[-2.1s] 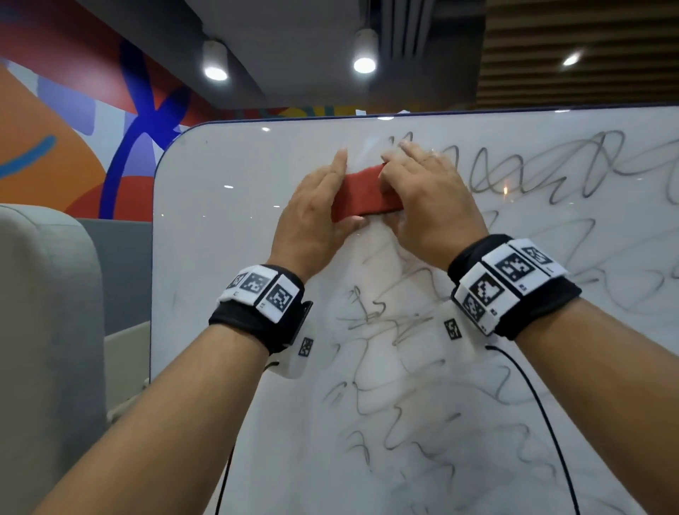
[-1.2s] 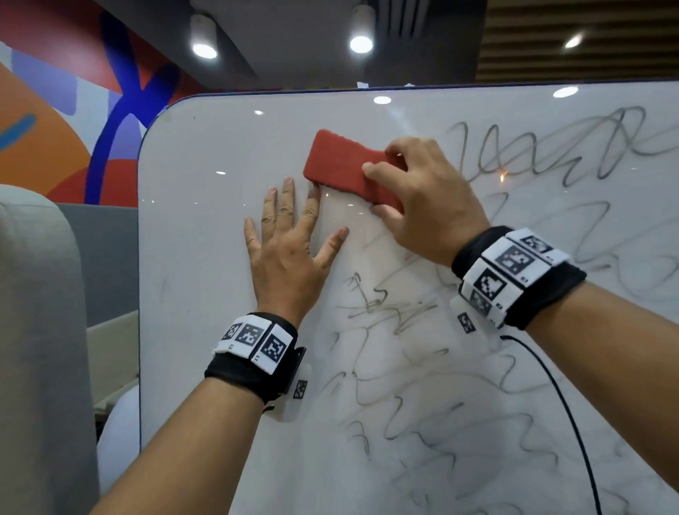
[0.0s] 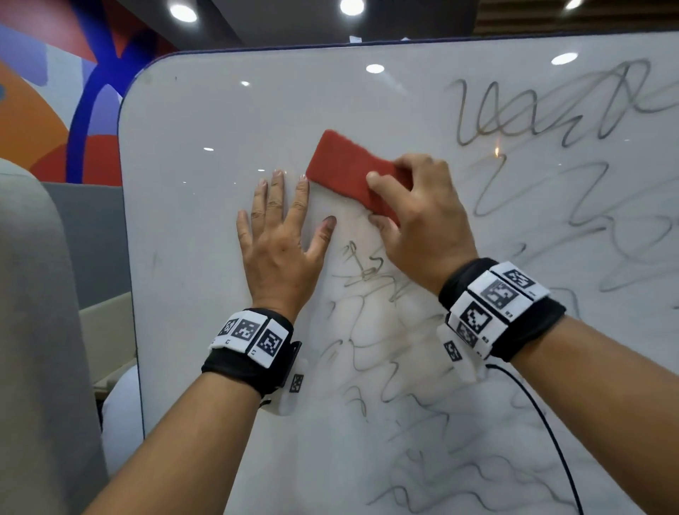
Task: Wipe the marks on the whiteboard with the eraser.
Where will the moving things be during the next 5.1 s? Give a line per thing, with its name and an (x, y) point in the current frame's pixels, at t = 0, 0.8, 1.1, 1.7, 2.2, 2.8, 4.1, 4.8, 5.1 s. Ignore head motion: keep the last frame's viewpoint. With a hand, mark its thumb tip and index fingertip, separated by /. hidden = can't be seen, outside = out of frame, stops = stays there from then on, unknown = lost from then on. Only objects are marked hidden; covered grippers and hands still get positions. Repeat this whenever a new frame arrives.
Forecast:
red whiteboard eraser: (361, 175) (356, 193) (353, 196) (335, 238) (330, 267) (346, 257) (348, 299) (338, 370) (343, 382)
left hand: (326, 219)/(299, 179) (312, 259)/(286, 221) (311, 265)/(285, 227) (305, 285)/(282, 252) (304, 295)/(283, 261) (303, 323)/(281, 289) (298, 364)/(264, 324) (294, 380)/(262, 341) (295, 381)/(262, 344)
right hand: (379, 218)/(380, 181) (370, 236)/(375, 204) (371, 242)/(373, 207) (349, 280)/(353, 247) (340, 309)/(346, 280) (356, 300)/(361, 271) (360, 337)/(364, 311) (360, 394)/(355, 377) (361, 413)/(359, 393)

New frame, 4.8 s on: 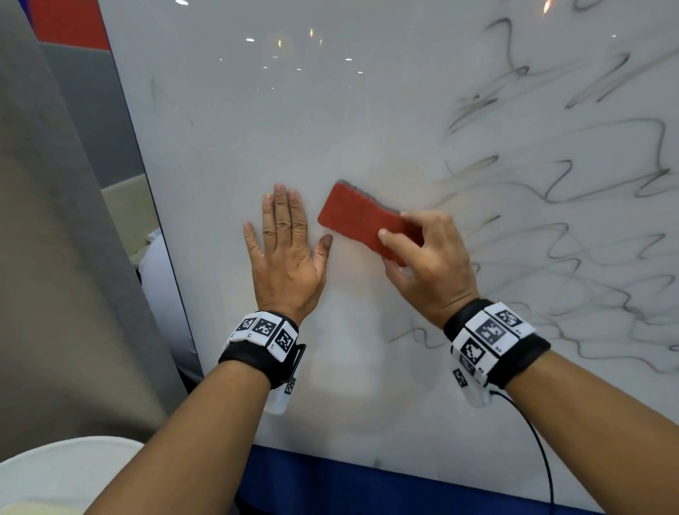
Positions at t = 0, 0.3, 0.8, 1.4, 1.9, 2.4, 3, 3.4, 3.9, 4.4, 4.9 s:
red whiteboard eraser: (371, 222) (375, 235) (381, 263) (399, 255) (390, 279) (389, 272) (382, 271) (388, 283) (399, 309) (404, 327) (421, 326)
left hand: (323, 234)/(288, 193) (324, 234)/(288, 196) (323, 238)/(289, 203) (323, 245)/(292, 212) (329, 251)/(302, 224) (397, 243)/(356, 248) (393, 285)/(379, 244) (398, 293)/(381, 258) (410, 319)/(397, 284) (422, 331)/(384, 304) (436, 333)/(412, 298)
right hand: (393, 245)/(389, 227) (391, 264)/(391, 245) (397, 286)/(396, 270) (419, 275)/(417, 264) (411, 304)/(407, 277) (404, 307)/(410, 261) (434, 317)/(475, 244) (441, 317)/(476, 255) (452, 324)/(479, 264) (462, 329)/(480, 268) (473, 337)/(476, 279)

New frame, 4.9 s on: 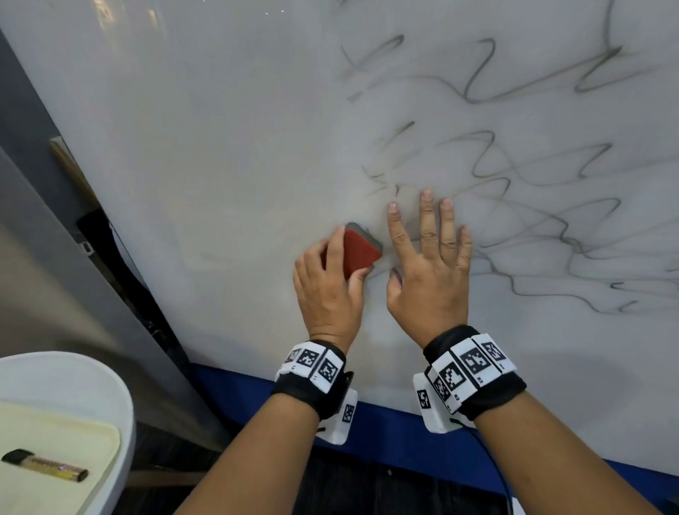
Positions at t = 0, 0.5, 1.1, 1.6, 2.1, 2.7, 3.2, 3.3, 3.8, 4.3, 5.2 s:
red whiteboard eraser: (346, 257) (331, 243) (344, 255) (358, 254) (418, 271) (427, 270) (453, 267) (433, 268) (450, 278) (498, 274) (506, 267)
left hand: (364, 265)/(336, 227) (356, 247)/(308, 221) (373, 251)/(321, 235) (388, 248)/(331, 237) (441, 263)/(391, 248) (402, 265)/(360, 201) (390, 278)/(359, 208) (392, 277)/(360, 208) (410, 281)/(370, 215) (417, 282)/(381, 217) (440, 280)/(378, 218)
right hand: (400, 270)/(399, 205) (415, 286)/(424, 223) (428, 299)/(431, 234) (449, 320)/(460, 254) (422, 301)/(445, 265) (420, 286)/(453, 256) (438, 282)/(479, 257) (417, 283)/(455, 258) (443, 295)/(473, 265) (485, 291)/(524, 263) (485, 279)/(531, 254)

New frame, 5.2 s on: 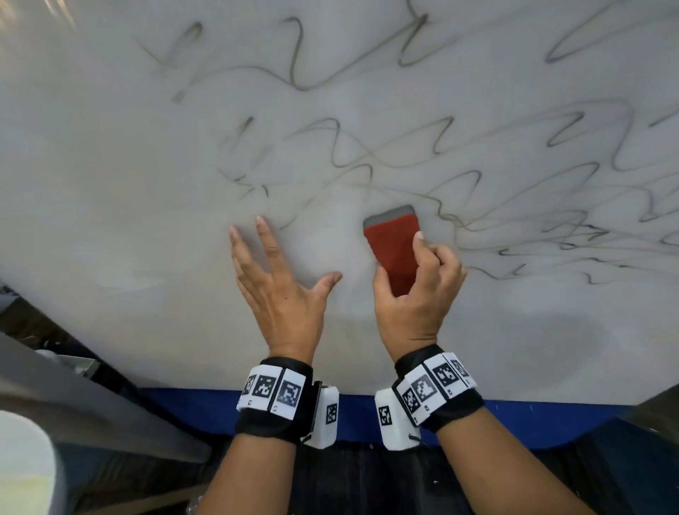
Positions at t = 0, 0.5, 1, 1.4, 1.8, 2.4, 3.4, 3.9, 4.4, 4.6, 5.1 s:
red whiteboard eraser: (397, 250) (303, 242) (294, 226) (287, 199) (275, 205) (259, 173) (230, 101) (208, 7) (146, 15) outside outside
left hand: (341, 271)/(258, 219) (296, 265)/(213, 205) (271, 253)/(185, 191) (262, 236)/(170, 168) (244, 225)/(165, 157) (208, 206)/(127, 124) (180, 135)/outside (173, 112)/outside (171, 110)/outside (169, 110)/outside (146, 52)/outside
right hand: (382, 264)/(415, 234) (305, 261)/(318, 225) (295, 242)/(310, 204) (290, 217)/(302, 174) (281, 225)/(284, 180) (257, 196)/(271, 147) (235, 137)/(231, 60) (219, 62)/outside (166, 73)/outside (169, 13)/outside outside

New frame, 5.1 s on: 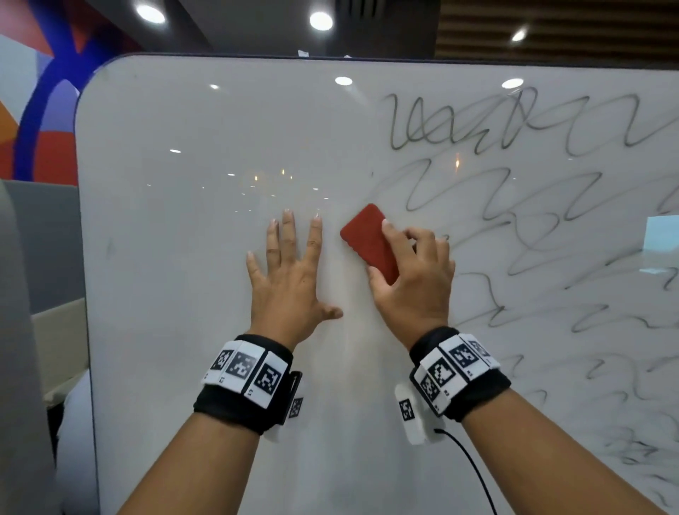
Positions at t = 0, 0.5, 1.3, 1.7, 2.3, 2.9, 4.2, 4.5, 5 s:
red whiteboard eraser: (375, 243) (355, 269) (376, 228) (392, 201) (385, 207) (381, 163) (391, 190) (400, 172) (415, 128)
left hand: (345, 306)/(311, 214) (343, 295)/(315, 216) (368, 273)/(335, 178) (362, 267)/(336, 179) (364, 247)/(335, 166) (365, 249)/(332, 168) (414, 232)/(390, 174) (412, 205)/(401, 150) (415, 165)/(416, 115)
right hand: (372, 270)/(387, 226) (355, 291)/(353, 246) (386, 254)/(380, 210) (396, 230)/(397, 189) (394, 231)/(390, 192) (387, 190)/(389, 150) (426, 233)/(408, 193) (461, 291)/(502, 229) (456, 302)/(501, 235)

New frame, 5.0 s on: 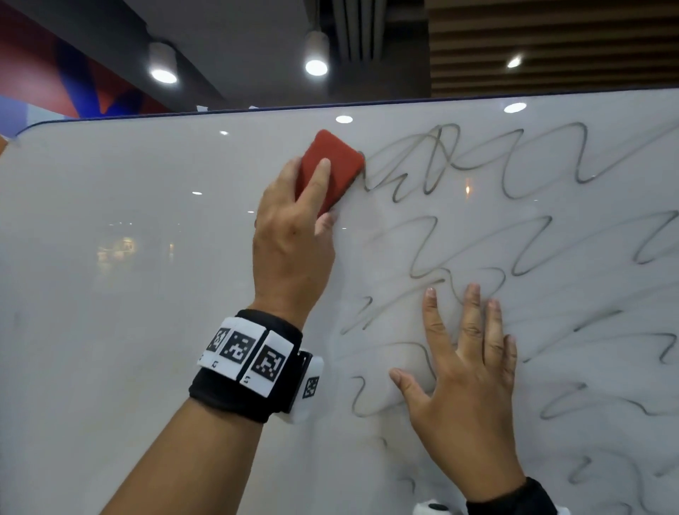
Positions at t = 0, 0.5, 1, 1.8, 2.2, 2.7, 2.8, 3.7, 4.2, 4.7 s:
red whiteboard eraser: (321, 177) (345, 182) (335, 167) (330, 183) (343, 161) (352, 201) (325, 192) (345, 310) (365, 337) (329, 335)
left hand: (328, 217)/(319, 164) (342, 218)/(346, 171) (335, 206)/(334, 155) (327, 220)/(329, 172) (342, 199)/(343, 147) (343, 236)/(353, 188) (325, 228)/(326, 178) (336, 334)/(346, 298) (358, 360)/(363, 325) (329, 365)/(325, 327)
right hand: (392, 376)/(435, 295) (384, 333)/(420, 247) (379, 314)/(409, 233) (380, 318)/(412, 239) (381, 319)/(411, 240) (386, 326)/(412, 245) (389, 332)/(418, 249) (403, 390)/(439, 307) (402, 402)/(440, 322) (403, 406)/(441, 329)

